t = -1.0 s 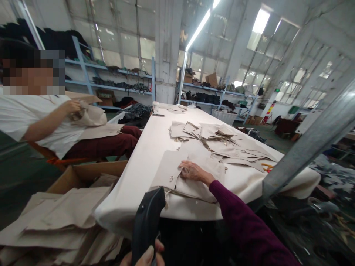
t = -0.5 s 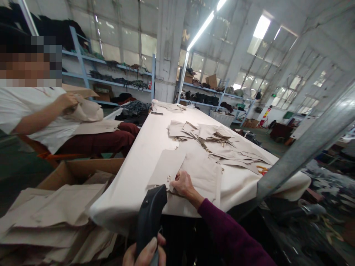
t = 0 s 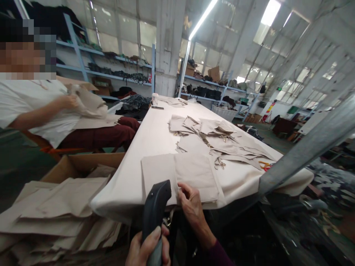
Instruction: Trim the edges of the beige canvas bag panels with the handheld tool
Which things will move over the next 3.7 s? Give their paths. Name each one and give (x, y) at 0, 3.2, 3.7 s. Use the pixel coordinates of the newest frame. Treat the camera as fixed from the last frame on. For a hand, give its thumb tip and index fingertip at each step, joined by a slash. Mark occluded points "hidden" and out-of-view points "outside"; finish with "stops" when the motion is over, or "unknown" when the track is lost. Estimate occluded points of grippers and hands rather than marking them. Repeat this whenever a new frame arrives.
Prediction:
beige canvas bag panel with flap and metal clasp: (182, 177) (179, 159) (185, 154)
right hand: (178, 191)/(173, 189) (173, 167)/(173, 170) (178, 170)/(175, 173)

